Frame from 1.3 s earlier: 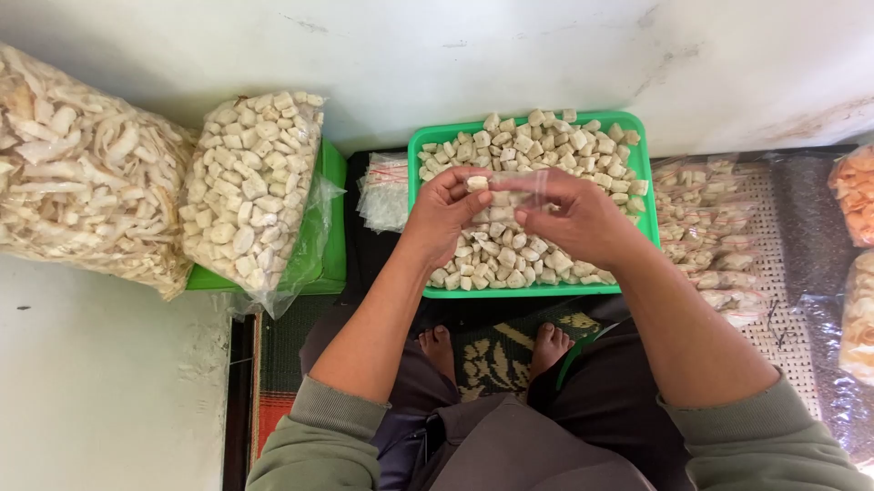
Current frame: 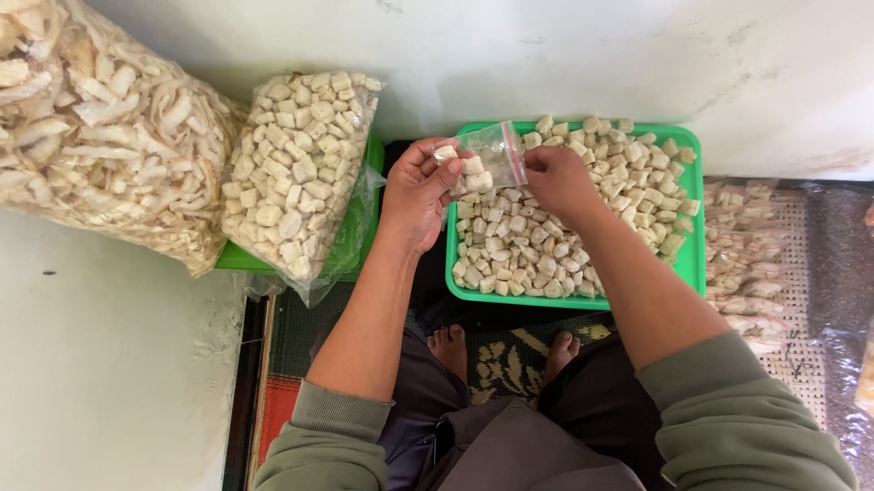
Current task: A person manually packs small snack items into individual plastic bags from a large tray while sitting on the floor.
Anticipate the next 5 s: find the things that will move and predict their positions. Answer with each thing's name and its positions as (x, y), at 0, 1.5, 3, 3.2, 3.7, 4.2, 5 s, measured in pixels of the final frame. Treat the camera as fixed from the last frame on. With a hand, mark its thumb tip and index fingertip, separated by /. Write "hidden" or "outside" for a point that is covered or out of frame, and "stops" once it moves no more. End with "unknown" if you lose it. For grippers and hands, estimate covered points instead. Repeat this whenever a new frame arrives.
small clear zip bag with red seal: (483, 158) (552, 193) (551, 199) (553, 203) (558, 209) (558, 211) (508, 183)
pale snack cube: hidden (585, 177) (574, 186) (562, 191) (557, 197) (551, 199) (496, 170)
left hand: (457, 161)/(451, 144) (528, 185)/(525, 172) (533, 190)/(530, 176) (538, 192)/(534, 178) (543, 201)/(539, 183) (553, 206)/(546, 188) (500, 178)/(491, 163)
right hand: (516, 174)/(518, 168) (588, 187)/(601, 162) (583, 200)/(602, 142) (581, 200)/(582, 175) (574, 204)/(578, 185) (569, 204)/(573, 189) (593, 188)/(590, 177)

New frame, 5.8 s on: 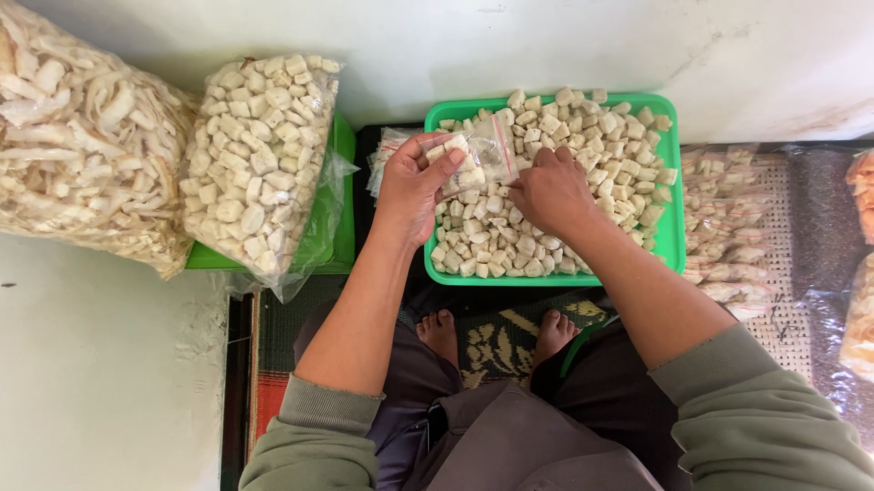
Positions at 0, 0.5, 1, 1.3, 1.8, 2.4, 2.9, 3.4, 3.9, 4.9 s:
small clear zip bag with red seal: (474, 157) (472, 155) (502, 168) (519, 175) (523, 181) (522, 181) (525, 186) (521, 186) stops
pale snack cube: (456, 145) (454, 144) (486, 153) (502, 159) (511, 162) (510, 165) hidden hidden hidden hidden
pale snack cube: hidden hidden (551, 164) (555, 174) (543, 172) (539, 179) (533, 174) (520, 170) (512, 169) (511, 172)
left hand: (457, 153)/(448, 139) (458, 151)/(447, 137) (492, 160)/(481, 143) (508, 167)/(497, 150) (520, 172)/(509, 156) (517, 173)/(505, 158) (515, 175)/(507, 160) (510, 170)/(505, 160) (500, 161)/(502, 156) (498, 159)/(502, 155)
right hand: (514, 189)/(527, 189) (523, 193)/(518, 185) (554, 173)/(556, 153) (564, 187)/(568, 169) (556, 183)/(559, 169) (550, 188)/(555, 173) (554, 203)/(554, 191) (539, 190)/(545, 185) (535, 206)/(540, 191) (540, 198)/(527, 187)

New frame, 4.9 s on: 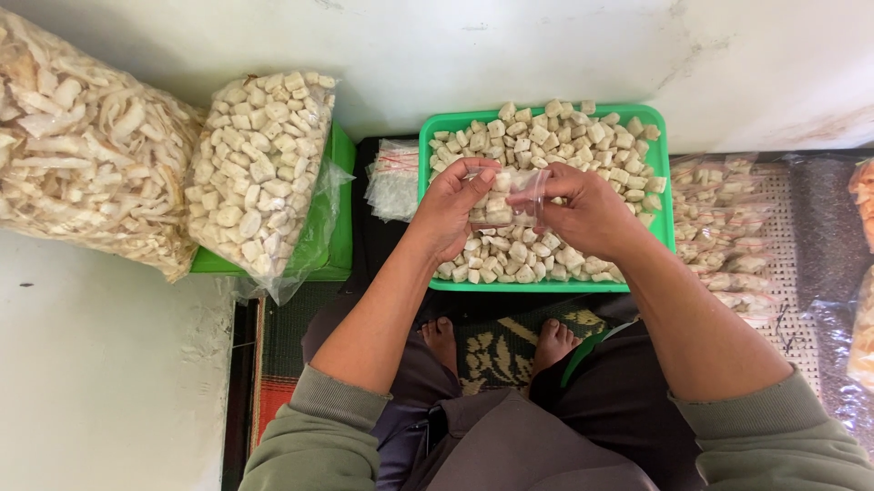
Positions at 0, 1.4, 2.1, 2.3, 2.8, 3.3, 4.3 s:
small clear zip bag with red seal: (505, 198) (452, 159) (451, 158) (450, 157) (451, 156) (492, 184) (505, 189)
pale snack cube: (501, 181) (439, 148) (439, 146) (439, 145) (439, 144) (482, 168) hidden
pale snack cube: hidden hidden hidden hidden hidden (521, 181) (505, 187)
left hand: (489, 170)/(494, 166) (427, 155)/(425, 132) (433, 155)/(425, 129) (432, 154)/(426, 128) (431, 152)/(424, 129) (470, 165)/(473, 148) (490, 173)/(495, 159)
right hand: (529, 206)/(516, 195) (508, 185)/(509, 178) (488, 187)/(500, 176) (467, 189)/(479, 175) (497, 181)/(499, 173) (532, 188)/(536, 173) (517, 189)/(521, 177)

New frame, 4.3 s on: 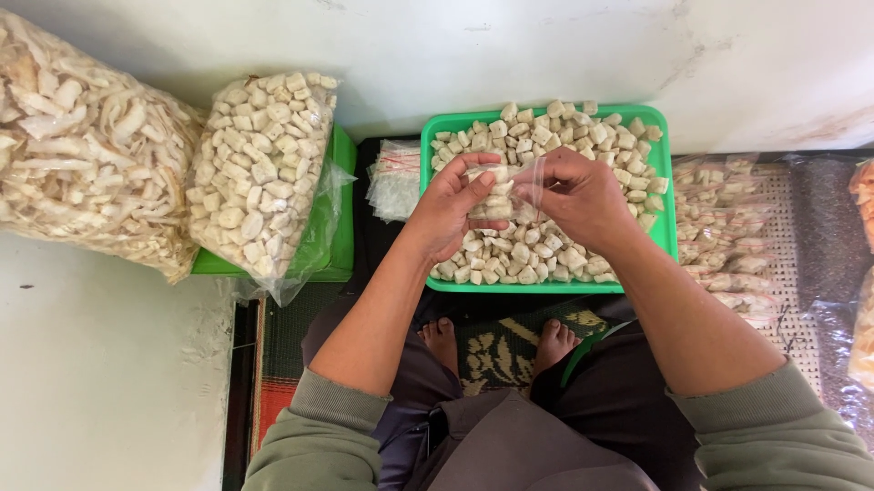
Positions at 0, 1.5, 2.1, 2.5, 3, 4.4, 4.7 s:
small clear zip bag with red seal: (504, 190) (459, 163) (451, 164) (454, 166) (456, 165) (501, 183) (502, 184)
left hand: (489, 173)/(494, 159) (448, 160)/(434, 130) (445, 170)/(427, 133) (444, 169)/(424, 132) (448, 169)/(427, 133) (491, 184)/(482, 146) (492, 188)/(486, 147)
right hand: (517, 190)/(521, 178) (499, 197)/(505, 194) (480, 208)/(488, 197) (510, 193)/(519, 187) (507, 198)/(512, 192) (531, 206)/(531, 195) (526, 187)/(534, 177)

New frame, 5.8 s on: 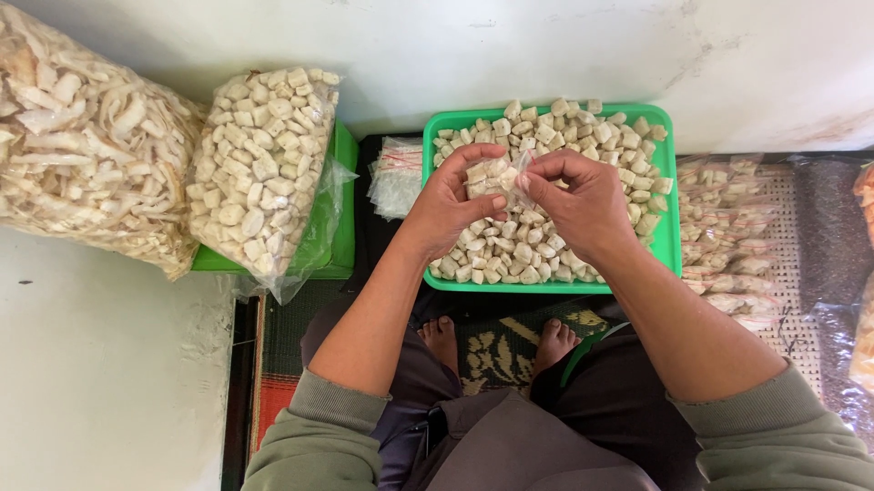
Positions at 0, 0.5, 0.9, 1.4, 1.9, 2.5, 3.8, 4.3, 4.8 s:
pale snack cube: (508, 176) (514, 182) (516, 190) (523, 168) (518, 165) (521, 164) (514, 180) stops
left hand: (506, 200)/(500, 150) (510, 199)/(502, 149) (507, 201)/(498, 151) (507, 197)/(499, 152) (510, 195)/(500, 150) (506, 189)/(504, 154) (489, 189)/(485, 146) stops
right hand: (525, 183)/(531, 177) (518, 196)/(525, 177) (522, 201)/(532, 189) (529, 181)/(544, 172) (535, 171)/(538, 169) (537, 171)/(545, 169) (532, 190)/(527, 172) (528, 199)/(528, 179) (525, 192)/(525, 171)

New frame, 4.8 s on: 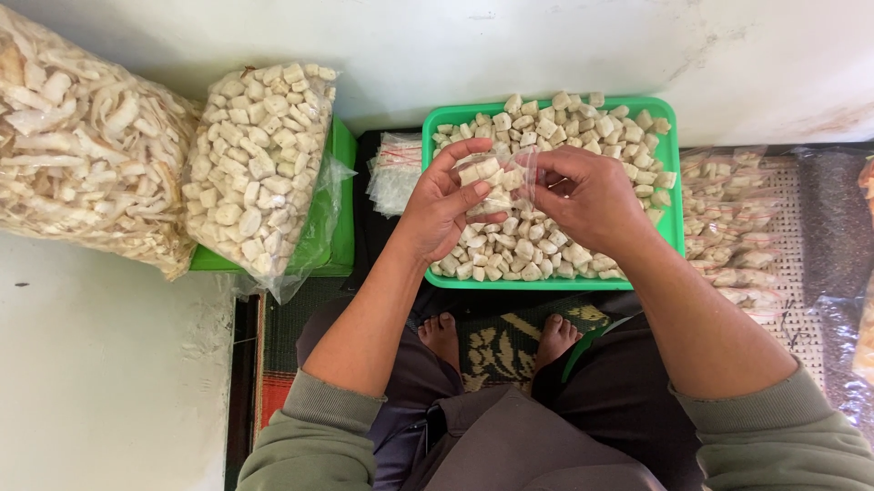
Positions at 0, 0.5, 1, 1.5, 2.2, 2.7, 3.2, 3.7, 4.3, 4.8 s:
small clear zip bag with red seal: (496, 183) (499, 182) (501, 182) (500, 179) (501, 180) (498, 180) (464, 158) (455, 159) stops
pale snack cube: (512, 179) (516, 167) (511, 164) (510, 167) (514, 178) (511, 179) (473, 156) (464, 158) stops
left hand: (486, 183)/(483, 144) (487, 184)/(486, 148) (492, 184)/(492, 149) (489, 180)/(489, 148) (491, 183)/(490, 146) (489, 182)/(486, 143) (450, 165)/(442, 125) (440, 166)/(432, 127) stops
right hand: (524, 189)/(524, 168) (531, 171)/(528, 162) (533, 163)/(526, 169) (537, 165)/(530, 164) (533, 179)/(533, 174) (535, 176)/(532, 163) (528, 202)/(522, 197) (478, 213)/(480, 203) (458, 220)/(454, 205) (463, 210)/(468, 203)

